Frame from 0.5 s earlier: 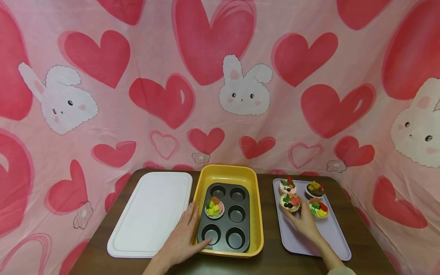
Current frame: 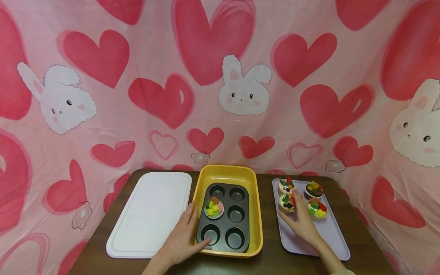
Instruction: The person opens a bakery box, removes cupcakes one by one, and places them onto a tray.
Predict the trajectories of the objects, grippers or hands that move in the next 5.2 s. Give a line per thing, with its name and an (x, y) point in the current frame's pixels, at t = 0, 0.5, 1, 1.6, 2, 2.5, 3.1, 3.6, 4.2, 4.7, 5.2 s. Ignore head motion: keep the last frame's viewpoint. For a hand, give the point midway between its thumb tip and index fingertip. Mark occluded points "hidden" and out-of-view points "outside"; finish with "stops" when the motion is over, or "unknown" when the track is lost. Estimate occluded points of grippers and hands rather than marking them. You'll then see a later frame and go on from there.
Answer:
right hand: (288, 203) (276, 204) (264, 204) (254, 205) (241, 208) (227, 206) (220, 209) (214, 210) stops

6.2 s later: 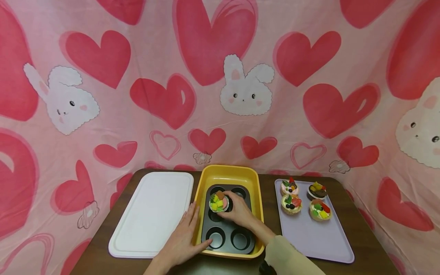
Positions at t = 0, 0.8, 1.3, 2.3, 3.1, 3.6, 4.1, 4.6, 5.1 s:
white cupcake with yellow and green fruit: (219, 202) (223, 195) (224, 193) (239, 188) (258, 191) (274, 198) (295, 212) (314, 224) (323, 232)
right hand: (218, 205) (222, 197) (224, 195) (241, 190) (260, 193) (277, 200) (297, 213) (315, 226) (325, 235)

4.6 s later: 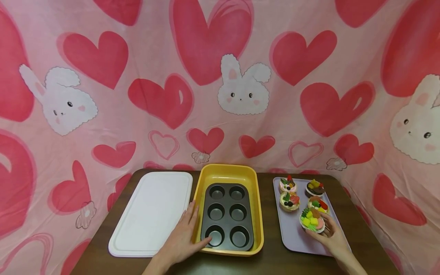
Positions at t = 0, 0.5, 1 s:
white cupcake with yellow and green fruit: (312, 221) (321, 229) (322, 230)
right hand: (313, 223) (322, 232) (326, 233)

